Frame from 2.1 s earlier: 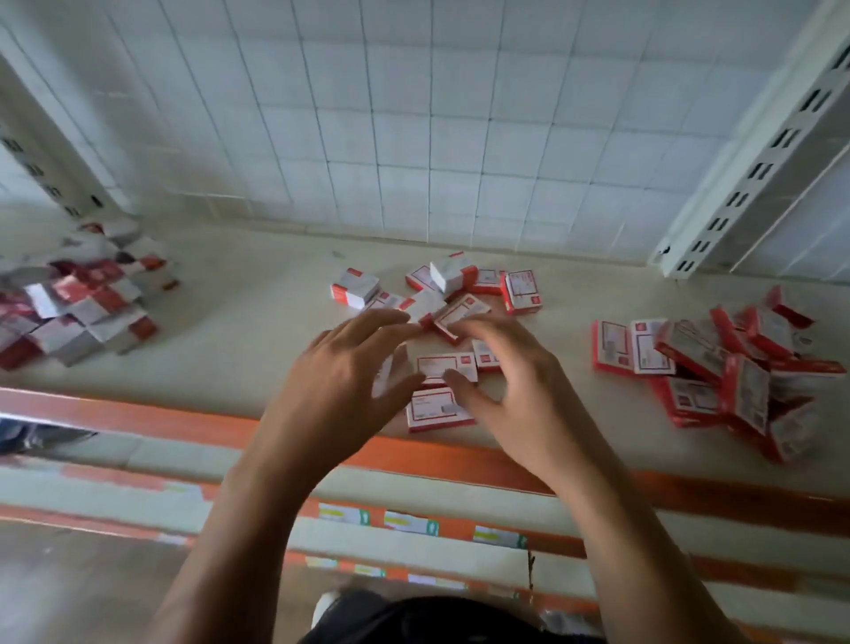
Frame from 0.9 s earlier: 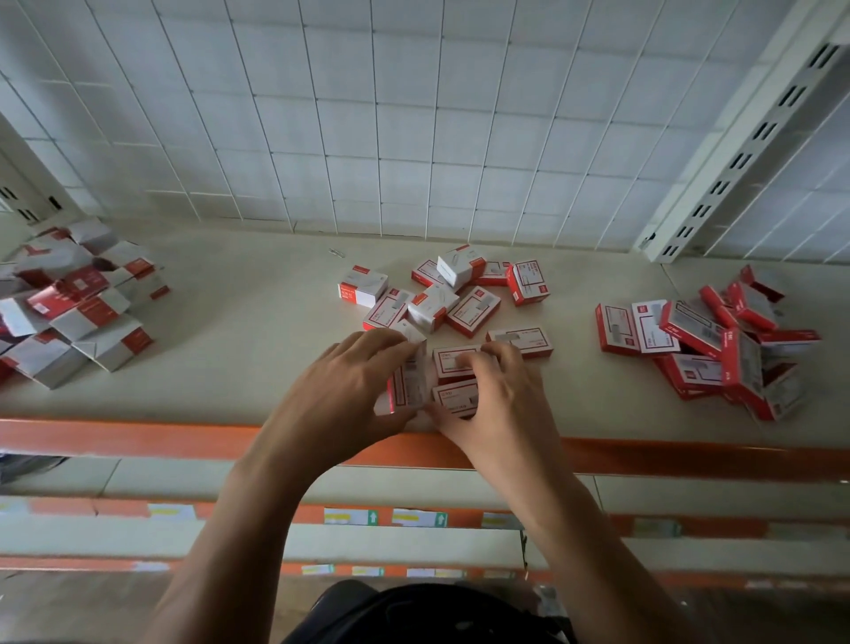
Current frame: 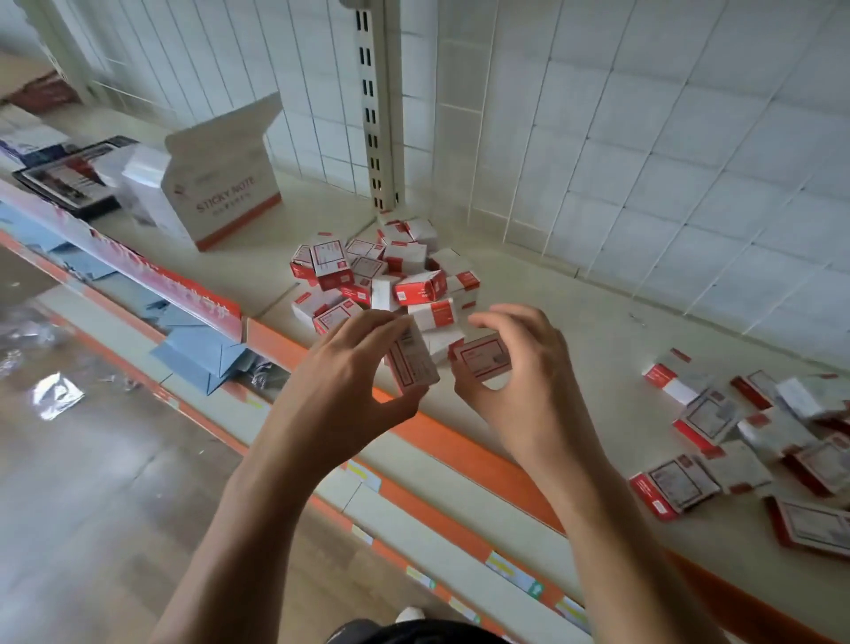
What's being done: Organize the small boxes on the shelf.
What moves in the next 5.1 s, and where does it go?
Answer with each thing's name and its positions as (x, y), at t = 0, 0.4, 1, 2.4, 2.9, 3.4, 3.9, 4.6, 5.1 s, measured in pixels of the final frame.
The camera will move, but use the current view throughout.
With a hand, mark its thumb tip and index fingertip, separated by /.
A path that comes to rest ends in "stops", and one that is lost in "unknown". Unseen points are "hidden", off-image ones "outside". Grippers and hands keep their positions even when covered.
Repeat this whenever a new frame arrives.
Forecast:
flat red and white staple box: (410, 356) (497, 361) outside outside outside stops
flat red and white staple box: (482, 356) (576, 375) outside outside hidden hidden hidden hidden hidden
flat red and white staple box: (810, 526) (810, 526) (810, 526) (810, 526) (810, 526) (810, 526) (825, 540) outside outside
left hand: (427, 388)/(407, 320) (503, 395)/(498, 329) outside outside outside outside outside outside outside
right hand: (458, 370)/(473, 322) (548, 381)/(574, 341) outside outside outside outside outside outside outside

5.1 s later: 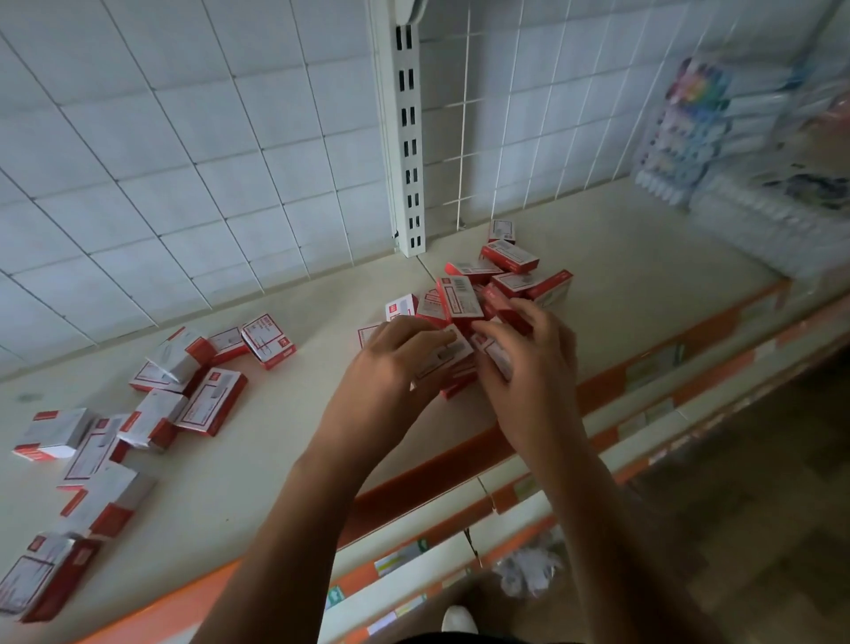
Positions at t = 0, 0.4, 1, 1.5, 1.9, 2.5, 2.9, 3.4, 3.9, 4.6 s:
flat red and white staple box: (445, 353) (455, 330) (454, 338) (451, 340) (451, 340) hidden hidden hidden hidden hidden
flat red and white staple box: (493, 351) (498, 313) (514, 307) (468, 331) hidden hidden hidden hidden hidden hidden
red and white paper clip box: (45, 575) (45, 575) (45, 575) (45, 575) (45, 575) (46, 574) outside outside outside outside
red and white paper clip box: (108, 499) (108, 499) (108, 499) (108, 499) (108, 499) (125, 507) outside outside outside outside
left hand: (446, 377)/(449, 336) (471, 347)/(484, 322) (459, 345)/(461, 318) (240, 434)/(235, 399) (50, 545)/(53, 504) (54, 592)/(26, 548) outside outside outside outside
right hand: (473, 353)/(481, 323) (498, 318)/(488, 285) (496, 300)/(499, 263) (265, 399)/(259, 351) (113, 483)/(82, 441) (128, 532)/(89, 494) outside outside outside outside

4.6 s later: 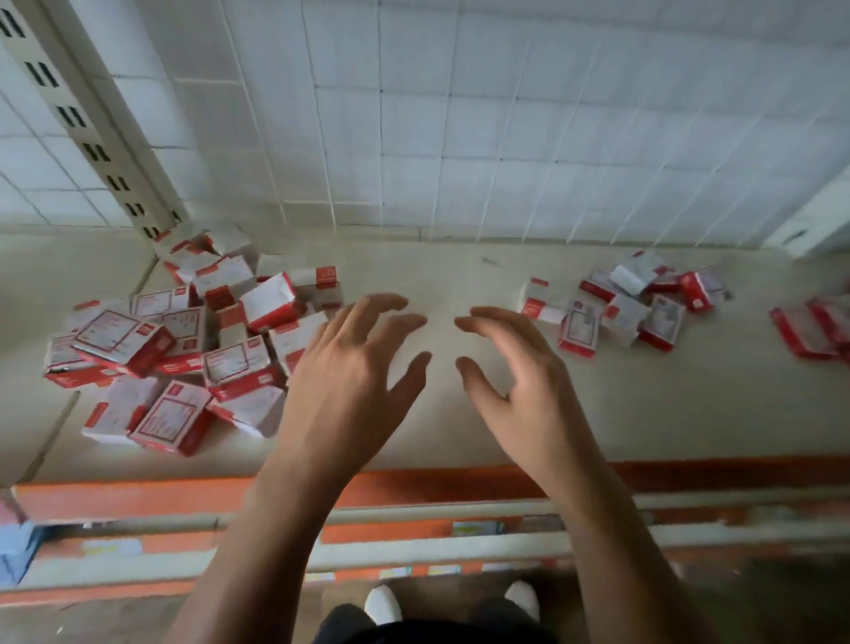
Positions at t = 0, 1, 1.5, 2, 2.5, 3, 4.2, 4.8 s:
red and white paper clip box: (543, 301) (544, 307) (473, 322) (311, 351) (230, 316) (220, 306) stops
flat red and white staple box: (580, 327) (580, 329) (518, 334) (396, 340) (373, 347) (496, 349) outside (842, 324)
left hand: (424, 354)/(417, 319) (553, 317)/(552, 289) (482, 336)/(470, 297) (323, 375)/(297, 327) (240, 334)/(212, 313) (431, 321)/(423, 291) outside/(845, 319) (746, 318)/(740, 301)
right hand: (463, 362)/(464, 320) (593, 340)/(604, 298) (511, 354)/(519, 303) (383, 367)/(391, 309) (349, 372)/(362, 317) (481, 368)/(504, 317) outside (834, 311)/(835, 282)

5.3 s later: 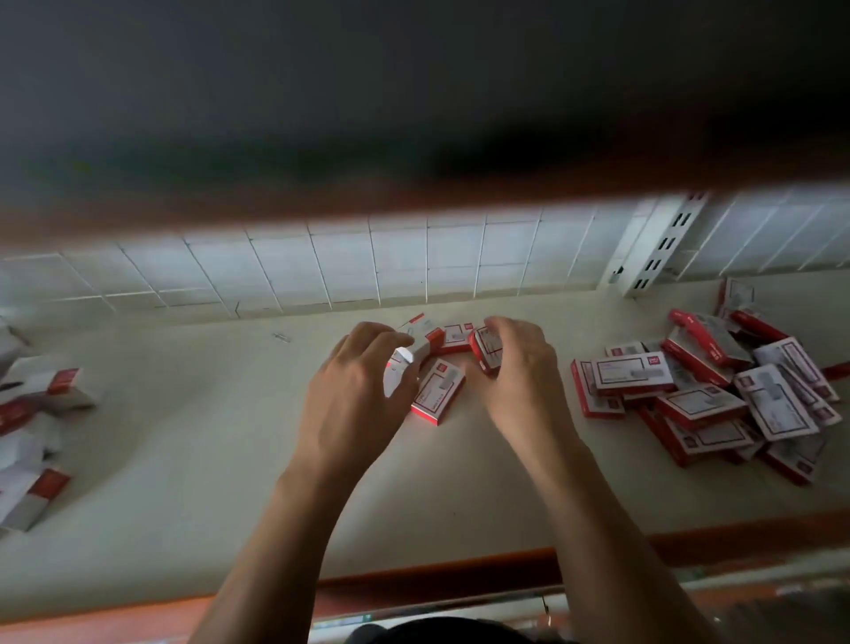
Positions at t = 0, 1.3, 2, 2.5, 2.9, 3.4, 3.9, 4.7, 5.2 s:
red and white paper clip box: (409, 348) outside outside outside outside stops
red and white paper clip box: (486, 348) (109, 434) outside outside stops
red and white paper clip box: (389, 395) (389, 395) (389, 395) (389, 395) (389, 395) (389, 395) (395, 396) (470, 395) (598, 424)
flat red and white staple box: (437, 390) (437, 390) (437, 390) (437, 390) (437, 390) (437, 390) (437, 390) (550, 399) (739, 453)
left hand: (410, 366)/(409, 343) outside outside outside (50, 443)/(55, 417) (290, 427)/(288, 395) (403, 412)/(391, 382) (465, 419)/(473, 381) (610, 452)/(617, 408)
right hand: (468, 362)/(486, 322) (88, 466)/(75, 420) outside outside (146, 428)/(151, 387) (337, 413)/(350, 369) (447, 399)/(462, 354) (528, 418)/(558, 370) (703, 467)/(761, 426)

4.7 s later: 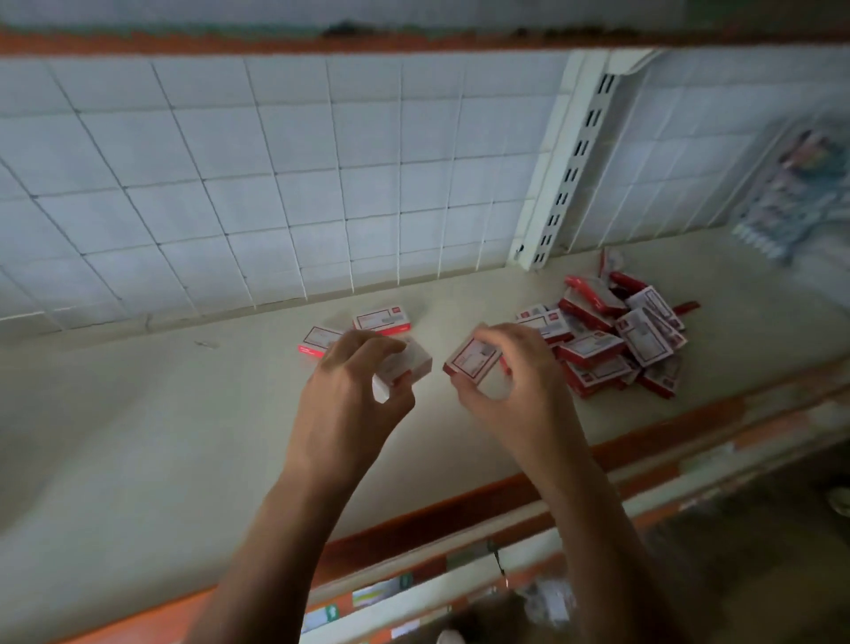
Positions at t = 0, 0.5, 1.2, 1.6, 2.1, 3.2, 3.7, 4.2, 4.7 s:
red and white paper clip box: (404, 367) (517, 374) (375, 382) outside outside hidden hidden hidden hidden
flat red and white staple box: (473, 359) (627, 379) (635, 399) stops
flat red and white staple box: (321, 343) (321, 343) (321, 343) (321, 343) (321, 343) (321, 343) (338, 353) (345, 345) (558, 337)
flat red and white staple box: (381, 320) (381, 320) (381, 320) (381, 320) (381, 320) (381, 320) (377, 323) (415, 318) (619, 331)
left hand: (401, 386)/(404, 350) (526, 394)/(527, 356) (376, 403)/(370, 373) outside outside (276, 394)/(260, 354) (344, 350)/(313, 338) (366, 356)/(340, 314) (572, 358)/(564, 304)
right hand: (456, 376)/(476, 331) (598, 394)/(634, 354) (468, 373)/(476, 341) (112, 470)/(105, 423) outside (312, 376)/(315, 338) (371, 332)/(380, 306) (395, 331)/(412, 301) (600, 340)/(623, 305)

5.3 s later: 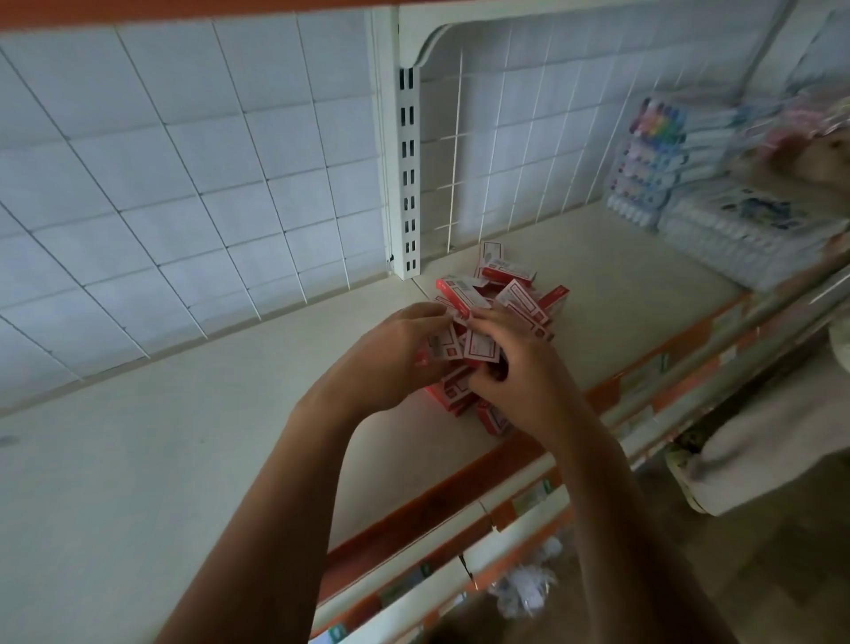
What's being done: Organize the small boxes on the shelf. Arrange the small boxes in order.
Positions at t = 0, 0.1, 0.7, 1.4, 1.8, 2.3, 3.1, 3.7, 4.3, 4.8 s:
red and white paper clip box: outside outside outside outside outside outside outside (9, 616) outside outside
flat red and white staple box: (444, 344) (446, 343) (423, 348) hidden hidden hidden hidden hidden hidden hidden
left hand: (449, 360)/(460, 313) (447, 355)/(459, 314) (277, 426)/(268, 379) outside outside outside outside outside outside outside
right hand: (473, 369)/(469, 309) (473, 365)/(469, 308) (319, 400)/(309, 351) outside outside outside outside outside outside outside

